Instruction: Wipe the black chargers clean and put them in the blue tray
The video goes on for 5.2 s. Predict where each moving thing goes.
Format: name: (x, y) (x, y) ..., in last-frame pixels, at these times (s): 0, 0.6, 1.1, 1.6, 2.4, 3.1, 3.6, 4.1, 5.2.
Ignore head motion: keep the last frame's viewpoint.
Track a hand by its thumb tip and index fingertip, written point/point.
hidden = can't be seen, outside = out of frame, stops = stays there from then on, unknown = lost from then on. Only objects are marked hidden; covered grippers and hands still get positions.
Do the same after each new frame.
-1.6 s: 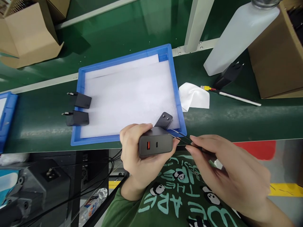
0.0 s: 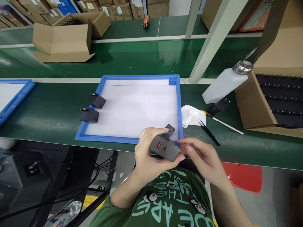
black USB charger: (165, 148) (183, 170) (278, 156) (253, 144) (198, 161) (210, 162) (207, 164) (211, 164) (217, 166)
left hand: (185, 156)/(168, 132) (191, 187)/(204, 153) (172, 172)/(169, 138) (175, 161)/(177, 139) (201, 187)/(197, 141) (195, 159)/(206, 154) (197, 158)/(208, 151) (201, 158)/(211, 153) (205, 158)/(214, 145)
right hand: (186, 146)/(179, 143) (184, 153)/(175, 158) (267, 155)/(280, 144) (246, 147)/(258, 139) (199, 154)/(187, 151) (199, 177)/(219, 143) (198, 174)/(216, 147) (201, 173)/(219, 146) (207, 176)/(226, 150)

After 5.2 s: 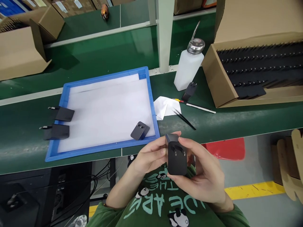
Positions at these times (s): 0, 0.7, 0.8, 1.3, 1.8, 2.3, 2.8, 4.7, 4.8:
left hand: (167, 149)/(178, 133) (165, 148)/(176, 134) (164, 148)/(175, 135) (168, 149)/(177, 133) (168, 148)/(178, 134) (168, 148)/(178, 134) (167, 152)/(179, 137) (142, 140)/(139, 130) (141, 138)/(139, 132)
right hand: (170, 167)/(177, 138) (167, 167)/(177, 135) (167, 166)/(176, 134) (168, 166)/(175, 136) (168, 167)/(178, 140) (166, 164)/(178, 135) (179, 167)/(186, 182) (202, 124)/(204, 106) (158, 144)/(156, 125)

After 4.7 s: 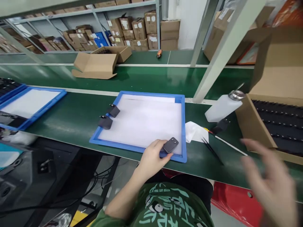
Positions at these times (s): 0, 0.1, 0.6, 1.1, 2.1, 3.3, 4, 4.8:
black USB charger: (169, 146) (168, 146) (170, 159) (176, 159) (171, 158) (174, 172) (171, 163) (171, 158)
white wiping cloth: (196, 132) (196, 132) (196, 132) (196, 132) (192, 128) (184, 167) (200, 165) (196, 169)
left hand: (171, 154)/(170, 143) (170, 151)/(169, 146) (171, 173)/(167, 154) (176, 171)/(171, 155) (173, 174)/(169, 147) (173, 179)/(177, 157) (174, 178)/(172, 150) (179, 184)/(170, 147)
right hand: (236, 158)/(242, 142) (187, 162)/(190, 144) (168, 176)/(175, 147) (176, 181)/(182, 149) (188, 134)/(186, 134) (174, 163)/(190, 162) (203, 156)/(206, 162) (196, 164)/(199, 169)

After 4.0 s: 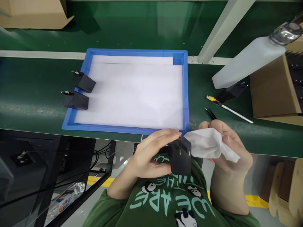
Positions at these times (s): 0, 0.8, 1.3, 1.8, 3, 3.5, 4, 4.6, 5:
black USB charger: (180, 156) (179, 146) (176, 143) (183, 153) (181, 148) (187, 163) (186, 163) (186, 168) (186, 167)
white wiping cloth: (210, 144) (206, 150) (183, 156) (198, 150) (197, 154) (206, 156) (206, 165) (205, 164) (204, 163)
left hand: (181, 165)/(179, 136) (188, 172)/(175, 129) (184, 164)/(179, 133) (188, 180)/(182, 137) (193, 177)/(178, 132) (185, 171)/(190, 146) (182, 177)/(189, 171) (186, 177)/(188, 152) (186, 177)/(189, 149)
right hand: (224, 138)/(222, 143) (214, 151)/(215, 153) (182, 159)/(173, 157) (205, 159)/(200, 154) (204, 158)/(200, 152) (213, 156)/(211, 150) (216, 169)/(212, 160) (214, 168)/(211, 162) (213, 166)/(208, 160)

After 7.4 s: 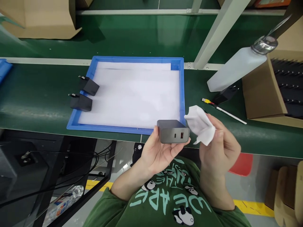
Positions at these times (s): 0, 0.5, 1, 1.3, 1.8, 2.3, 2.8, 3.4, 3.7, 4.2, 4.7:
black USB charger: (173, 132) (165, 133) (158, 137) (154, 140) (156, 149) (166, 154) (165, 144) (166, 141) (168, 143) (169, 145) (171, 146)
white wiping cloth: (200, 125) (205, 131) (168, 127) (186, 136) (188, 126) stops
short USB cable with yellow plug: (213, 103) (213, 103) (213, 103) (213, 103) (213, 103) (213, 103) (212, 103) (231, 98) (183, 142) (181, 144) (177, 143)
left hand: (155, 124)/(178, 126) (151, 128)/(177, 128) (163, 140)/(171, 129) (139, 133)/(164, 124) (174, 154)/(172, 124) (174, 170)/(158, 118) (170, 146)/(175, 132) (175, 145)/(172, 130) (174, 147)/(175, 131) (170, 141)/(175, 135) (171, 141)/(175, 135)
right hand: (214, 129)/(211, 118) (220, 135)/(218, 125) (170, 162)/(149, 144) (194, 132)/(191, 119) (153, 180)/(169, 127) (163, 165)/(165, 137) (214, 106)/(209, 100) (223, 105)/(220, 97) (192, 153)/(181, 148) (197, 159)/(183, 149) (187, 156)/(178, 148)

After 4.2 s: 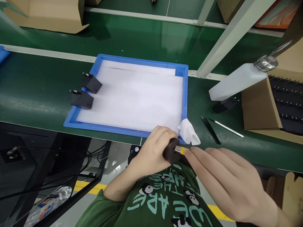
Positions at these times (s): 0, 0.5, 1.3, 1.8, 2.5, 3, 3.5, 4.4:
black USB charger: (171, 151) (173, 152) (174, 150) (173, 150) (171, 154) (172, 164) (167, 163) (175, 159)
black tweezers: (211, 130) (211, 130) (211, 130) (211, 130) (211, 130) (211, 130) (211, 130) (247, 184)
short USB cable with yellow plug: (187, 152) (183, 151) (179, 148) (178, 147) (234, 148) (278, 148) (227, 135) (200, 122)
left hand: (173, 147)/(178, 142) (173, 147)/(178, 142) (169, 144)/(175, 138) (167, 145)/(175, 138) (179, 156)/(178, 142) (183, 174)/(183, 152) (179, 168)/(179, 149) (186, 166)/(185, 145)
right hand: (202, 169)/(187, 157) (191, 165)/(182, 156) (191, 157)/(180, 151) (188, 157)/(181, 153) unknown

